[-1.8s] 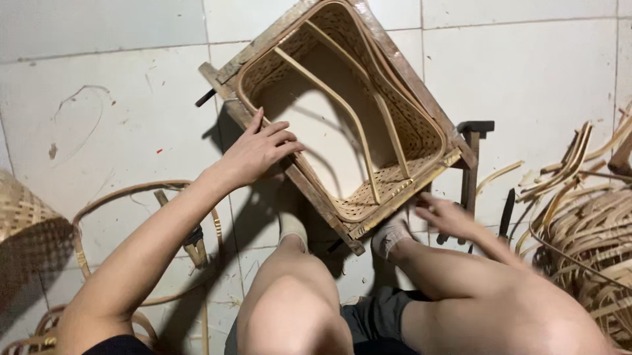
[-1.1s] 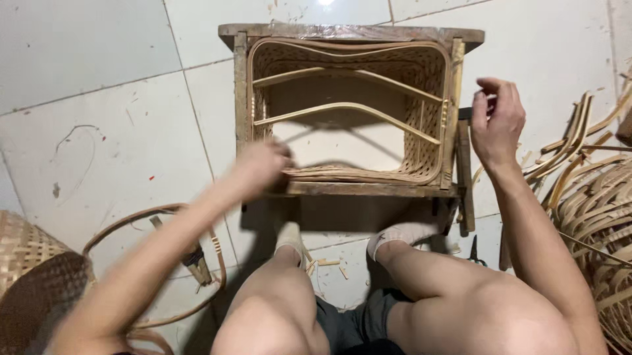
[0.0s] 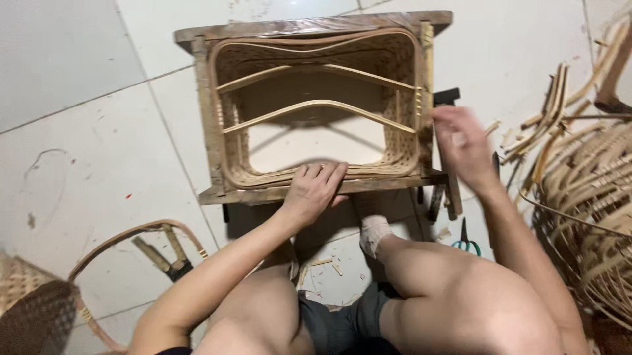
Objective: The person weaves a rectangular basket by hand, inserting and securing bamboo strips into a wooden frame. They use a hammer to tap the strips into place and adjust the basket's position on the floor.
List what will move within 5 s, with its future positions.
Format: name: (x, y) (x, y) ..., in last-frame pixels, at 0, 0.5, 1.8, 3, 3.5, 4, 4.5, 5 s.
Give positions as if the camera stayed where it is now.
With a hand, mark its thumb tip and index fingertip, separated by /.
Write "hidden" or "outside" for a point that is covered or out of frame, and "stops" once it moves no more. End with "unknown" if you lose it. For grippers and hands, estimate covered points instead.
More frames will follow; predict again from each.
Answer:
woven basket in wooden frame: (316, 108) (299, 114) (311, 110) (325, 99) (304, 113) (309, 110) stops
claw hammer with wooden handle: (449, 148) (449, 148) (443, 194) (350, 130) (456, 117) (443, 105) stops
bent bamboo strip: (491, 128) (491, 128) (491, 128) (491, 128) (491, 128) (497, 108) (396, 121) (385, 117)
left hand: (338, 200)/(338, 164) (338, 203)/(340, 168) (343, 195)/(343, 163) (346, 184)/(345, 167) (343, 200)/(335, 170) (345, 199)/(337, 168) stops
right hand: (435, 133)/(427, 122) (480, 138)/(493, 139) (440, 212)/(443, 199) (374, 139)/(370, 115) (437, 123)/(457, 105) (491, 96)/(501, 94) (394, 28)/(384, 40) (381, 37)/(373, 53)

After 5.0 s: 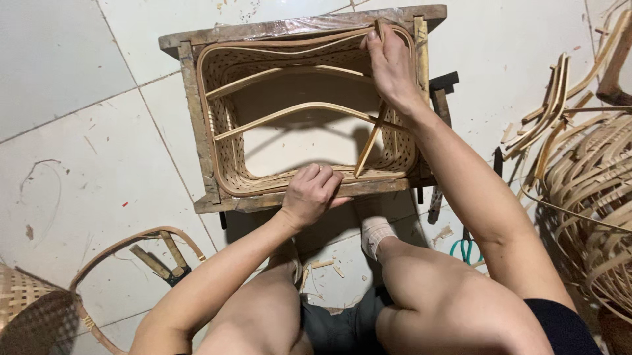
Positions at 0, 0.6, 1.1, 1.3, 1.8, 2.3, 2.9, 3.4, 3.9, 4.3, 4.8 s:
woven basket in wooden frame: (308, 110) (307, 109) (307, 109) (307, 109) (308, 109) (307, 108) (291, 117) (301, 111) (311, 109) stops
bent bamboo strip: hidden hidden hidden hidden hidden hidden hidden (556, 106) (554, 97) (344, 120) (347, 118)
left hand: (347, 202)/(336, 177) (323, 113)/(311, 106) (287, 73)/(290, 63) (284, 79)/(292, 74) (305, 48)/(303, 27) (307, 40)/(303, 26) (283, 64)/(286, 52) (288, 60)/(289, 46) (303, 50)/(301, 37) (322, 210)/(306, 179) (318, 206)/(310, 181)
right hand: (374, 33)/(367, 50) (365, 40)/(362, 58) (366, 37)/(364, 56) (362, 40)/(360, 58) (356, 47)/(357, 64) (351, 51)/(355, 63) (444, 63)/(435, 39) (543, 119)/(547, 122) (601, 28)/(591, 14) (345, 37)/(345, 22) (344, 46)/(341, 58)

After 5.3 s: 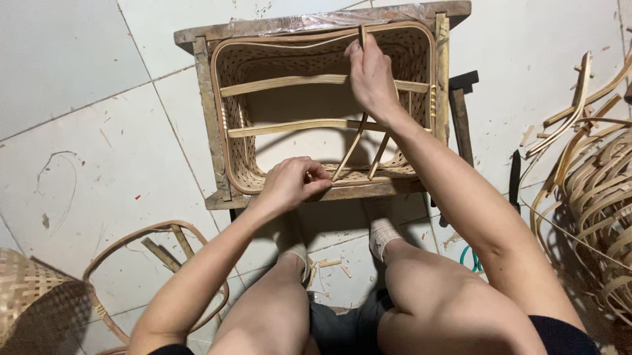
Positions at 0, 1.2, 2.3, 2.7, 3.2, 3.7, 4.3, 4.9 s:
woven basket in wooden frame: (322, 106) (324, 105) (318, 108) (304, 117) (305, 115) (327, 107) (338, 102) (333, 105)
bent bamboo strip: (363, 120) (361, 116) (357, 95) stops
bent bamboo strip: hidden hidden hidden (591, 93) (512, 78) (501, 79) (318, 120) (325, 122)
left hand: (329, 187)/(323, 181) (313, 38)/(309, 26) (283, 53)/(281, 37) (274, 55)/(265, 56) (269, 58)/(262, 55) (290, 45)/(282, 33) (299, 43)/(290, 29) (295, 39)/(288, 30)
right hand: (357, 44)/(355, 52) (335, 52)/(345, 55) (302, 37)/(307, 4) (530, 46)/(546, 28) (516, 90)/(522, 78) outside (312, 27)/(309, 28) (300, 47)/(311, 54)

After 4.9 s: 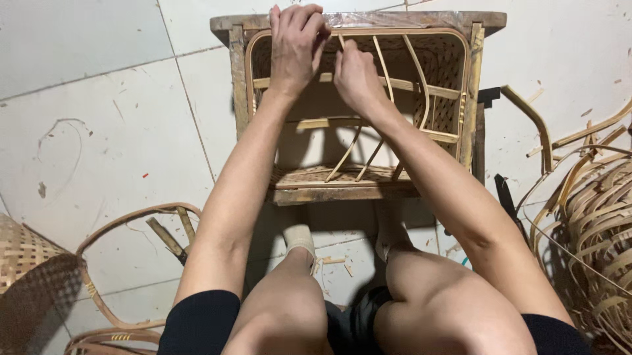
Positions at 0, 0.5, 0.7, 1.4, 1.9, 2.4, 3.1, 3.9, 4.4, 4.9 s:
woven basket in wooden frame: (355, 106) (355, 106) (354, 107) (351, 111) (364, 106) (370, 100) (369, 103) (354, 101) (363, 89) (367, 93)
claw hammer with wooden handle: (481, 133) (481, 133) (481, 133) (481, 133) (481, 133) (481, 133) (481, 133) (479, 122) (418, 144) (353, 174)
bent bamboo strip: (358, 123) (362, 123) (361, 124) (353, 104) stops
bent bamboo strip: (538, 120) (538, 120) (538, 120) (517, 105) (374, 36) (329, 117) (333, 126) (327, 98) stops
left hand: (326, 36)/(322, 27) (324, 36)/(320, 29) (324, 38)/(321, 29) (295, 44)/(295, 31) (309, 38)/(306, 26) (311, 35)/(307, 23) (306, 38)/(305, 23) (288, 178)/(285, 174) (296, 167)/(290, 153) (301, 165)/(290, 152)
right hand: (334, 45)/(343, 53) (334, 49)/(342, 56) (331, 51)/(339, 55) (522, 99)/(526, 97) outside (325, 21)/(320, 32) (304, 43)/(316, 48) (470, 128)/(487, 114) (435, 165)/(431, 146) (374, 190)/(354, 162)

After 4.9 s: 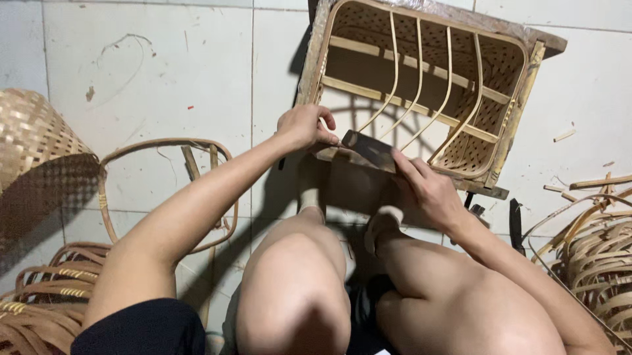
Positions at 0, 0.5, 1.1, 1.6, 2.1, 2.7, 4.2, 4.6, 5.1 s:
woven basket in wooden frame: (417, 94) (416, 93) (416, 91) (419, 88) (416, 91) (414, 91) (387, 91) (387, 91) (392, 92)
claw hammer with wooden handle: (387, 160) (419, 177) (340, 107) (329, 136) (348, 60) outside (531, 188) (514, 204) (547, 148)
left hand: (335, 144)/(328, 130) (321, 154)/(353, 145) (306, 139)/(301, 105) (306, 148)/(300, 103) (313, 120)/(302, 97) (319, 110)/(304, 91) (304, 108)/(293, 104) (304, 107)/(294, 103) (301, 98)/(289, 83)
right hand: (400, 182)/(392, 148) (430, 203)/(426, 170) (361, 138)/(347, 101) (359, 156)/(340, 123) (368, 87)/(359, 52) (404, 32)/outside (496, 201)/(526, 179) (488, 219)/(514, 198) (521, 169)/(546, 147)

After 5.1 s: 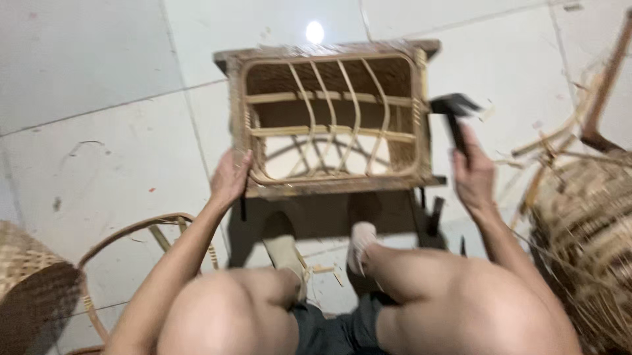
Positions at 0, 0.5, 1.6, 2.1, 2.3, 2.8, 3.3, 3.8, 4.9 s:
woven basket in wooden frame: (331, 118) (347, 139) (342, 117) (347, 122) (333, 116) stops
claw hammer with wooden handle: (456, 126) (462, 129) (465, 203) (465, 203) (465, 203) (469, 179) (472, 122) (427, 82) (323, 142)
short flat bamboo stick: hidden hidden hidden hidden (200, 331) (203, 320) (187, 329) (232, 119) (236, 139)
left hand: (247, 148)/(236, 138) (242, 152)/(244, 143) (224, 148)/(217, 141) (220, 163)/(224, 151) (166, 203)/(158, 198) (211, 318)/(205, 318) (198, 303)/(196, 298) (264, 135)/(253, 125) (264, 164)/(257, 155)
right hand: (458, 149)/(468, 124) (459, 140)/(474, 125) (471, 103)/(465, 98) (440, 115)/(434, 125) (456, 128)/(462, 128) (453, 135)/(457, 133) (471, 121)/(475, 127) (431, 111)/(426, 115) (343, 175)/(341, 156)

